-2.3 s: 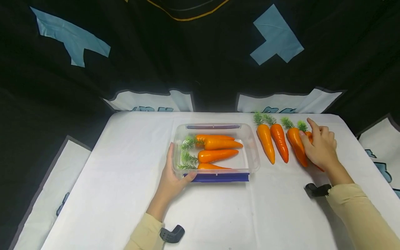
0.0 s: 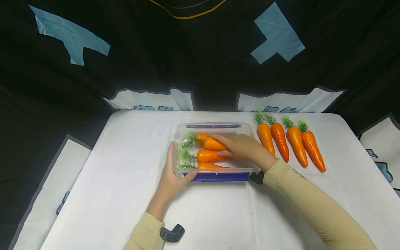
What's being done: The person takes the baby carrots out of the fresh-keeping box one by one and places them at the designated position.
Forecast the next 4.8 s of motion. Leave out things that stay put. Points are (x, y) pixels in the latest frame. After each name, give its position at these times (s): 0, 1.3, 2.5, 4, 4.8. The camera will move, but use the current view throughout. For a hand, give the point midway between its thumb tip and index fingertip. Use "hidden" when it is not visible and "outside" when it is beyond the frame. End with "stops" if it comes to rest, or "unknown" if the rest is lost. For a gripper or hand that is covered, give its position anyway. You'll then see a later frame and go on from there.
orange toy carrot with green top: (216, 144) (243, 134) (275, 158) (274, 172) (272, 174)
right hand: (207, 145) (235, 127) (269, 152) (269, 162) (265, 164)

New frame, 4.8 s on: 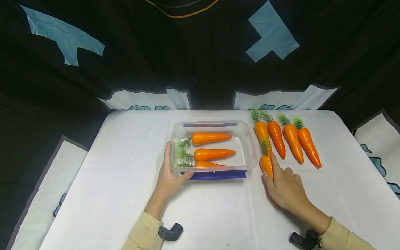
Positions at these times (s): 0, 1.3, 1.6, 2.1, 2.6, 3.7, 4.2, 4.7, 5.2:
orange toy carrot with green top: (268, 171) (264, 184) stops
orange toy carrot with green top: (212, 154) (212, 154) (212, 154) (212, 154) (209, 155) (211, 153) (212, 148) (227, 133) (261, 137)
right hand: (262, 162) (227, 129) (208, 139) (201, 151) (200, 153) (202, 153) (201, 146) (216, 128) (252, 129)

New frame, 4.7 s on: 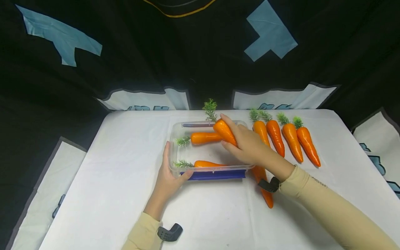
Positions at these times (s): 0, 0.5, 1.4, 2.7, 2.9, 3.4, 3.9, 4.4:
orange toy carrot with green top: (226, 133) (261, 137) (286, 165) (285, 168) (285, 168) (284, 170) stops
right hand: (215, 128) (251, 128) (277, 158) (277, 160) (277, 159) (275, 161) (276, 159) (259, 140)

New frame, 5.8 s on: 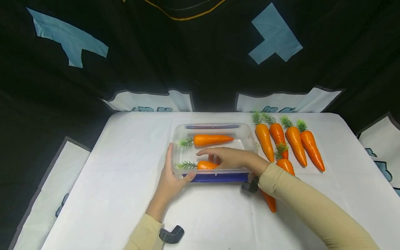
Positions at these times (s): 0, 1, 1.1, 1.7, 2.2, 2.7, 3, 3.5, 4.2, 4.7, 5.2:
orange toy carrot with green top: (209, 165) (211, 160) (210, 157) (209, 147) (225, 135) (264, 134) (298, 146) (324, 173) (319, 182) (316, 181) (312, 181)
right hand: (200, 163) (199, 158) (199, 157) (199, 145) (212, 129) (251, 123) (284, 132) (312, 154) (306, 162) (302, 162) (298, 164)

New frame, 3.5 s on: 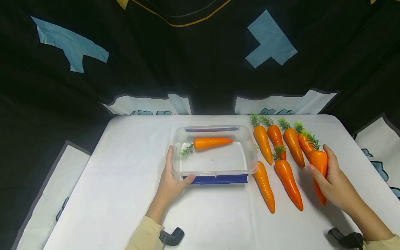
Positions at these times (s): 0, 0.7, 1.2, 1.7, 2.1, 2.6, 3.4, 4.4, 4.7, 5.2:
orange toy carrot with green top: (319, 172) (315, 181) (312, 180) (308, 180) (307, 181) (303, 170) stops
orange toy carrot with green top: (211, 143) (211, 143) (211, 143) (211, 143) (211, 143) (211, 143) (211, 143) (207, 143) (209, 147) (211, 154)
right hand: (309, 155) (304, 162) (300, 163) (296, 165) (294, 167) (291, 158) (219, 136) (205, 143) (204, 145) (204, 153)

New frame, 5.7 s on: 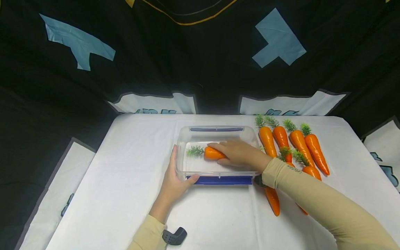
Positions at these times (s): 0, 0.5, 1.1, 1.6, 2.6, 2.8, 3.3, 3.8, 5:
orange toy carrot with green top: (216, 154) (219, 143) (250, 140) (294, 157) (336, 183) (336, 184) (335, 185) (335, 188) (340, 193)
right hand: (208, 154) (208, 141) (238, 134) (284, 147) (327, 169) (328, 170) (327, 172) (326, 172) (330, 178)

